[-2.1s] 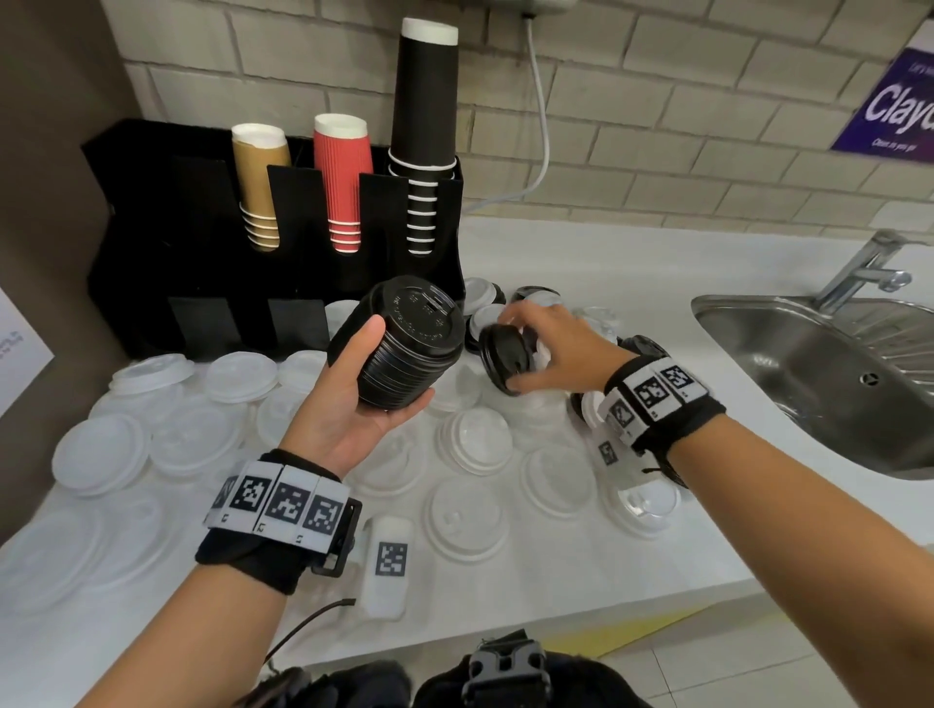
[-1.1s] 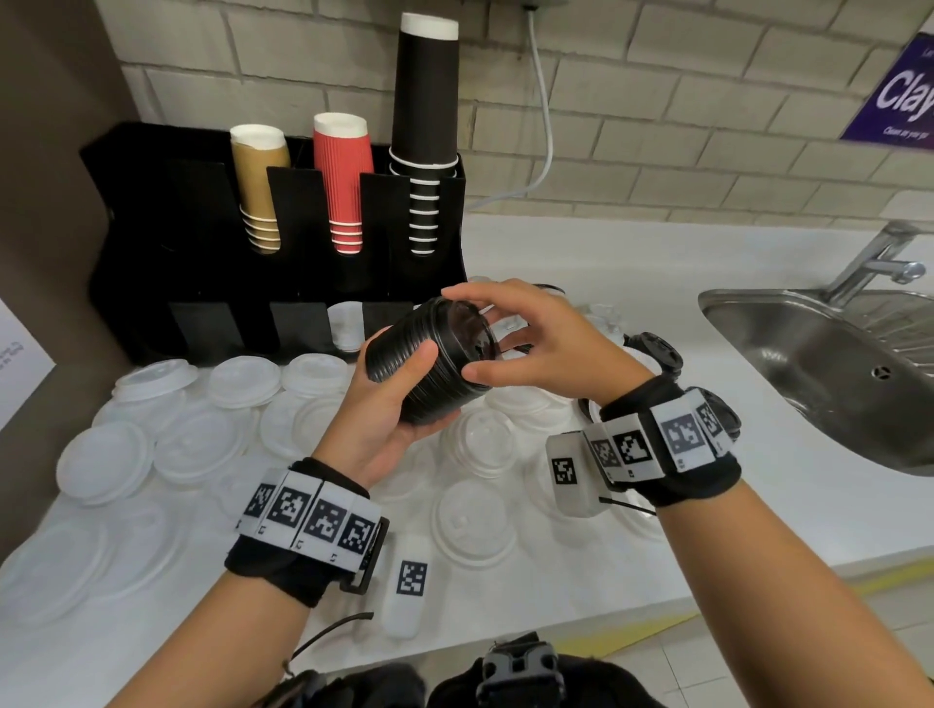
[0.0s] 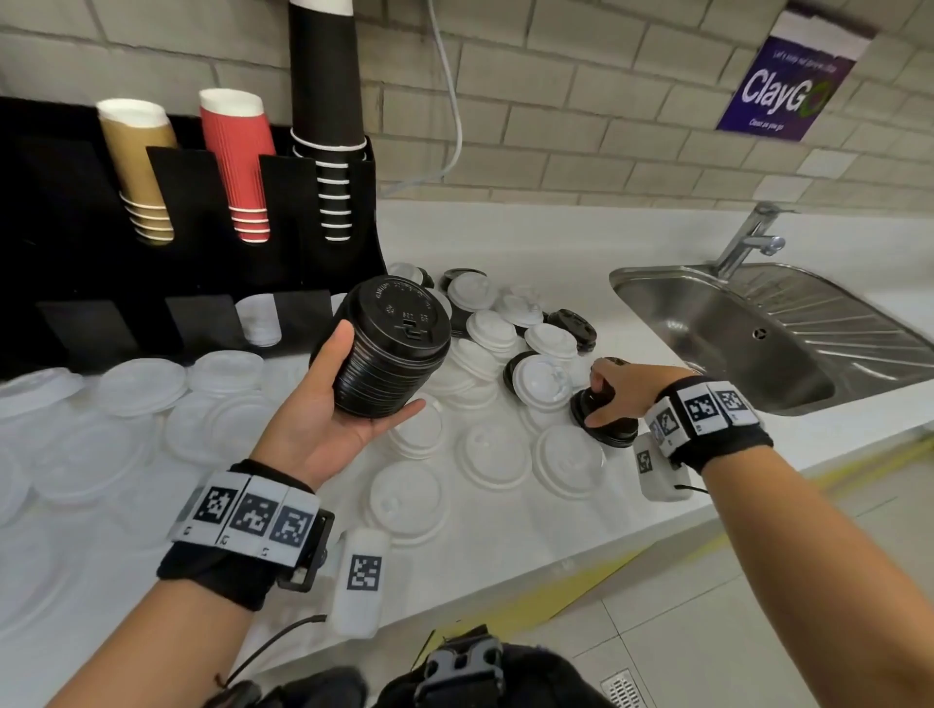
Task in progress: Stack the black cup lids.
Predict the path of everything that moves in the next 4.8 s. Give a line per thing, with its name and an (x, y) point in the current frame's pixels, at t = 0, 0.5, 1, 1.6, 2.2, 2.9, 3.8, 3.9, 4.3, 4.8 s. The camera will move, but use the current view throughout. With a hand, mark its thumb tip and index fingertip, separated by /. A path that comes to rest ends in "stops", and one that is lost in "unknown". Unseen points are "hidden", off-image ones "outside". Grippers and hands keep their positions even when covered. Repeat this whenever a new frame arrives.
stack of black cup lids: (385, 347) (379, 352) (382, 365) (382, 358) (357, 313) (386, 303) (338, 320) (339, 322) (343, 327) (346, 328)
black cup lid: (603, 416) (438, 323) (408, 346) (403, 327) (369, 266) (406, 258) hidden hidden hidden hidden
black cup lid: hidden hidden hidden hidden (612, 375) (534, 273) (370, 292) (369, 291) (369, 294) (355, 291)
left hand: (345, 325)/(386, 322) (357, 330)/(381, 322) (373, 349)/(379, 326) (357, 337)/(382, 326) (319, 287)/(362, 294) (344, 284)/(387, 285) (319, 302)/(335, 293) (320, 303)/(338, 294) (322, 305)/(346, 302) (305, 305)/(351, 310)
right hand: (585, 423)/(599, 392) (449, 343)/(448, 266) (419, 359)/(390, 291) (402, 355)/(381, 281) (592, 357)/(606, 347) (526, 268)/(516, 238) (359, 298)/(360, 248) (357, 300)/(360, 247) (353, 311)/(355, 252) (359, 301)/(364, 248)

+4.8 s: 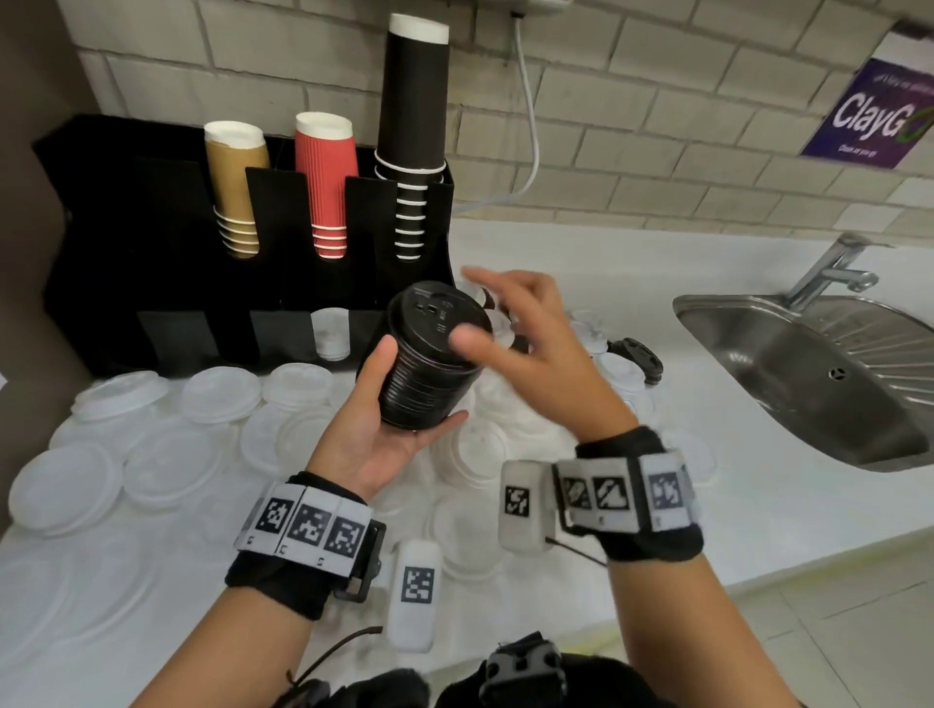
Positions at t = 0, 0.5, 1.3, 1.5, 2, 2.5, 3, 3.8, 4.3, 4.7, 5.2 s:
stack of black cup lids: (429, 358) (401, 342) (416, 341) (418, 341) (436, 350) (455, 370) (451, 360) (414, 339) (439, 338) (442, 352) (439, 361)
black cup lid: (441, 321) (407, 302) (426, 303) (426, 304) (442, 313) hidden hidden hidden hidden hidden hidden
black cup lid: (584, 410) (584, 410) (596, 410) (592, 392) (496, 318) (494, 339) (461, 326) (421, 304) (448, 305) hidden hidden
black cup lid: (636, 359) (636, 359) (636, 359) (636, 359) (636, 359) (636, 359) (636, 359) (632, 356) (550, 262) (486, 319) (478, 328)
white cup lid: hidden (595, 413) (546, 450) stops
left hand: (399, 336)/(430, 337) (368, 326)/(401, 322) (378, 327)/(408, 324) (376, 328)/(410, 324) (412, 332)/(437, 332) (447, 357)/(449, 345) (418, 347)/(441, 342) (371, 325)/(407, 325) (406, 324)/(440, 325) (430, 340)/(434, 332) (429, 348)/(432, 338)
right hand: (453, 336)/(457, 280) (591, 444)/(593, 390) (618, 435)/(571, 389) (606, 410)/(564, 364) (499, 331)/(499, 267) (481, 352)/(474, 299) (496, 327)/(488, 270) (617, 348)/(636, 334) (551, 280)/(549, 217) (480, 353)/(470, 278) (470, 357)/(453, 287)

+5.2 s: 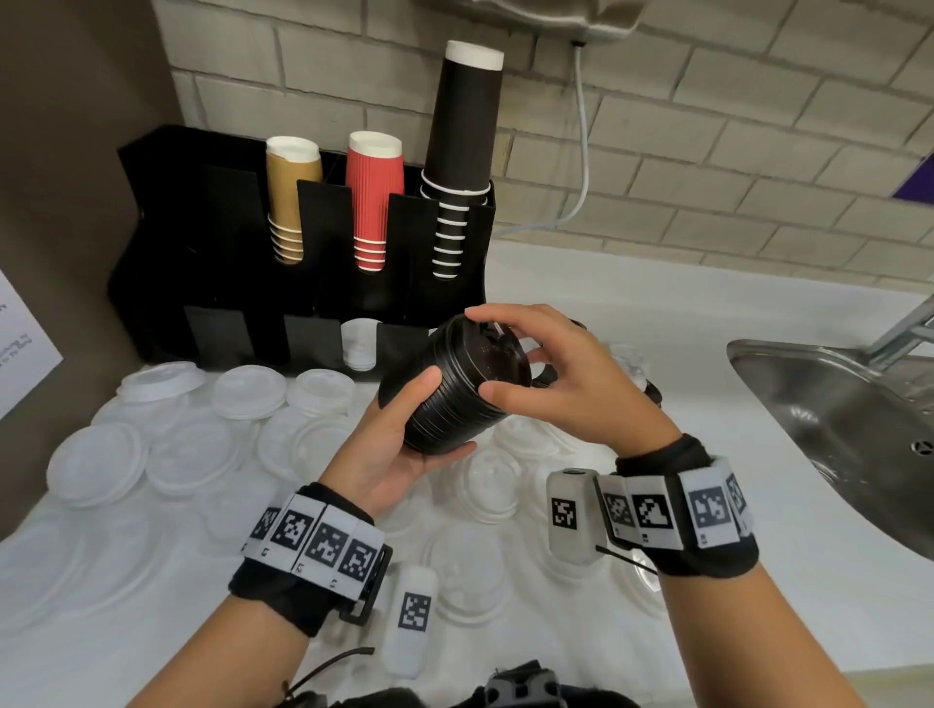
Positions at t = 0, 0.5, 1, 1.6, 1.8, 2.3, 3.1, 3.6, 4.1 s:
stack of black cup lids: (454, 385) (441, 372) (428, 363) (433, 356) (432, 359) (435, 360) (435, 372) (419, 357) (393, 352)
black cup lid: (489, 358) (458, 336) (445, 327) (451, 319) (450, 324) (454, 329) hidden hidden hidden
black cup lid: (639, 398) (639, 398) (639, 398) (625, 385) (628, 349) (503, 326) (462, 340) (432, 316) (405, 310)
left hand: (442, 371)/(452, 360) (396, 360)/(437, 358) (383, 353)/(426, 351) (387, 343)/(432, 345) (387, 345)/(430, 347) (410, 348)/(438, 346) (406, 359)/(427, 350) (368, 349)/(418, 346) (342, 344)/(397, 342)
right hand: (482, 385)/(472, 312) (597, 347)/(611, 334) (616, 384)/(608, 348) (608, 383)/(612, 357) (606, 330)/(610, 321) (505, 363)/(494, 277) (462, 372)/(431, 297) (526, 332)/(529, 314) (528, 398)/(497, 340)

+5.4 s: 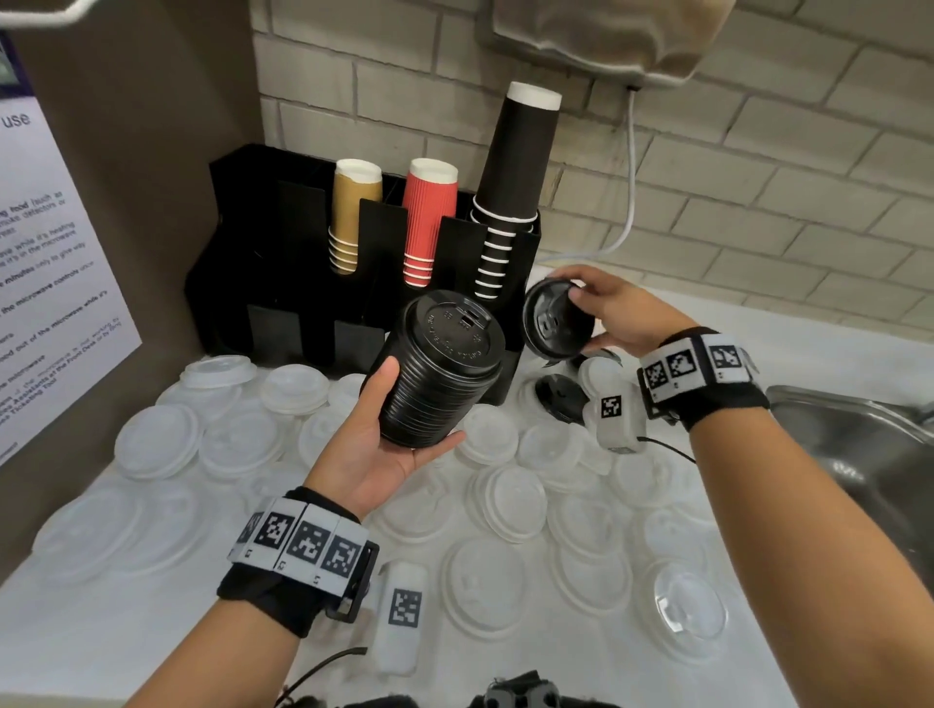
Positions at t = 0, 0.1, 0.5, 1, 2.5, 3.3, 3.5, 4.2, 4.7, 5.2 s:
stack of black cup lids: (439, 369) (447, 372) (456, 373) (453, 377) (449, 363) (457, 371) (454, 356) (425, 319) (431, 334) (459, 355)
black cup lid: (556, 318) (542, 303) (482, 329) (480, 340) (473, 325) hidden hidden hidden hidden hidden
black cup lid: (560, 397) (560, 397) (560, 397) (560, 397) (531, 328) (489, 337) (481, 318) (443, 284) (451, 297) (484, 319)
black cup lid: hidden hidden hidden hidden hidden hidden hidden (551, 355) (548, 335) (553, 284)
left hand: (392, 363)/(437, 361) (399, 364)/(444, 362) (417, 360)/(452, 361) (417, 363)/(450, 364) (413, 353)/(448, 355) (437, 361)/(450, 355) (422, 349)/(447, 345) (385, 313)/(415, 316) (395, 329)/(432, 328) (419, 347)/(449, 350)
right hand: (569, 293)/(546, 281) (558, 281)/(531, 261) (491, 304)/(464, 275) (472, 372)/(448, 287) (536, 355)/(526, 288) (497, 361)/(468, 288) (498, 319)/(485, 249) (545, 346)/(546, 343) (547, 300)/(548, 318) (566, 269)/(533, 269)

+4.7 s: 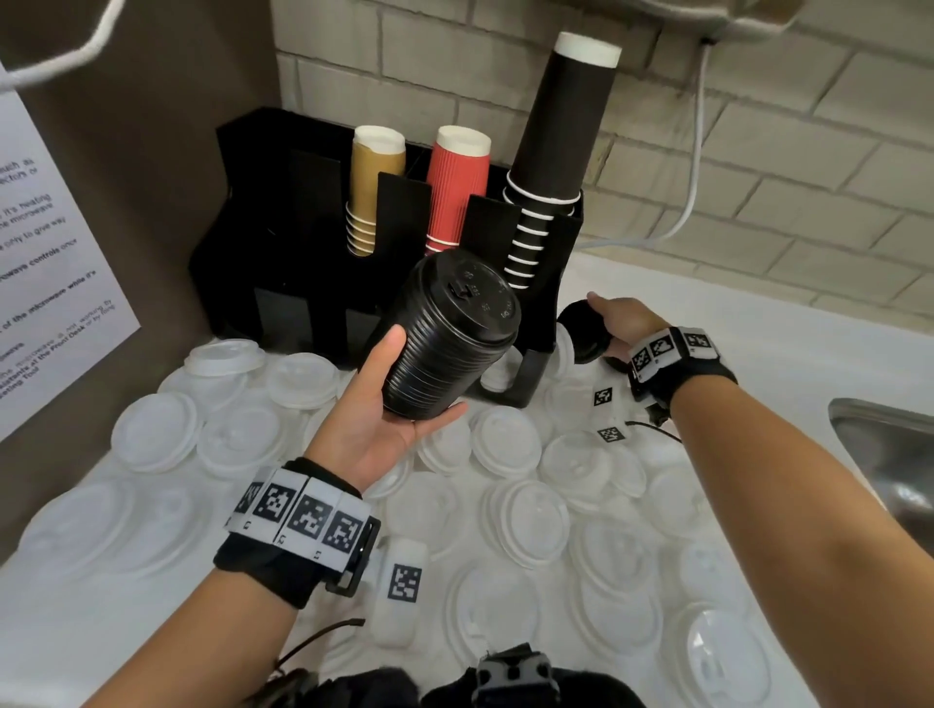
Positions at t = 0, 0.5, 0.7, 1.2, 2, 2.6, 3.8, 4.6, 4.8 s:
stack of black cup lids: (448, 336) (480, 360) (479, 369) (483, 372) (483, 373) (468, 342) (431, 320) (471, 389) (481, 395)
black cup lid: (471, 296) (511, 323) hidden hidden hidden hidden hidden hidden hidden
black cup lid: (582, 331) (595, 283) (554, 325) (528, 326) (519, 327) (479, 297) (441, 277) hidden hidden
black cup lid: (628, 379) (628, 379) (628, 379) (628, 379) (628, 379) (628, 379) (628, 315) (548, 378) (538, 376)
left hand: (405, 331)/(450, 327) (432, 352)/(469, 351) (440, 357)/(480, 358) (444, 361)/(480, 358) (441, 363)/(476, 359) (409, 336)/(478, 338) (373, 316)/(441, 322) (445, 383)/(469, 369) (458, 390)/(471, 371)
right hand: (585, 293)/(584, 312) (613, 265)/(572, 263) (569, 289)/(528, 296) (514, 351)/(516, 277) (506, 373)/(499, 276) (546, 273)/(529, 238) (620, 288)/(629, 285) (544, 392)/(572, 331) (532, 396)/(552, 334)

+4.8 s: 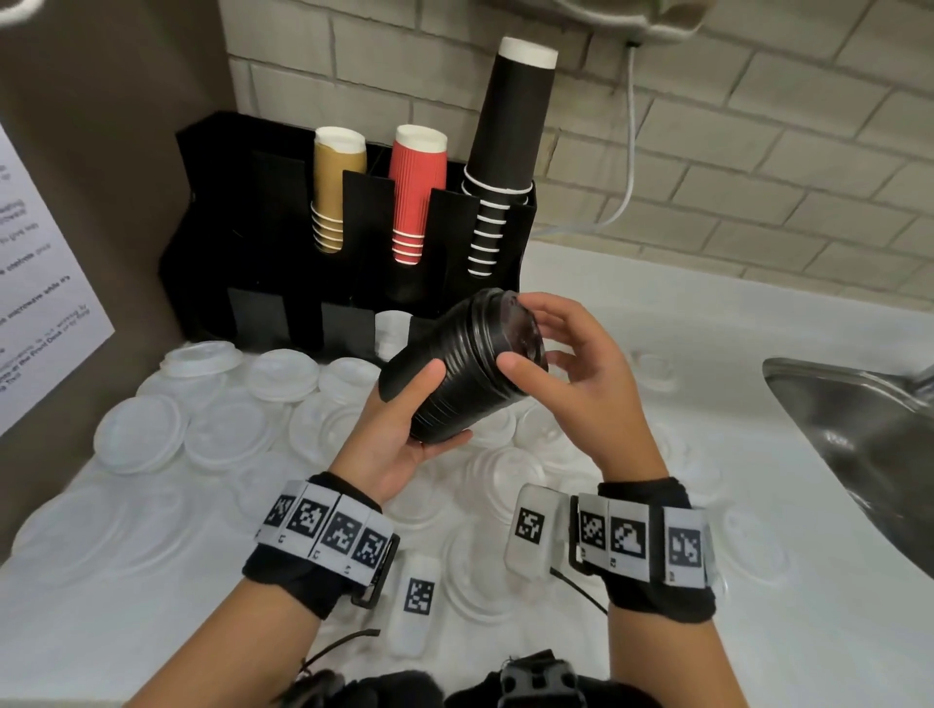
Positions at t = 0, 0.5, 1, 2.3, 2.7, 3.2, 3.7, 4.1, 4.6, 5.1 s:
stack of black cup lids: (457, 368) (453, 370) (413, 345) (166, 300) (136, 267) (15, 233) (30, 229) (41, 229) (5, 210) (64, 254)
black cup lid: (508, 339) (498, 338) (426, 290) (140, 224) (88, 169) outside outside outside outside outside
left hand: (437, 363)/(446, 349) (441, 365)/(439, 347) (356, 342)/(411, 346) (105, 308)/(191, 282) (32, 293)/(152, 270) outside/(61, 240) outside/(70, 231) outside/(76, 226) outside/(63, 216) outside/(100, 254)
right hand: (504, 358)/(517, 304) (488, 360)/(489, 306) (408, 361)/(416, 281) (157, 342)/(137, 211) (248, 168)/(238, 149) (120, 548)/(61, 526) (159, 549)/(90, 500) (390, 443)/(343, 390) (177, 467)/(101, 461) (230, 368)/(195, 349)

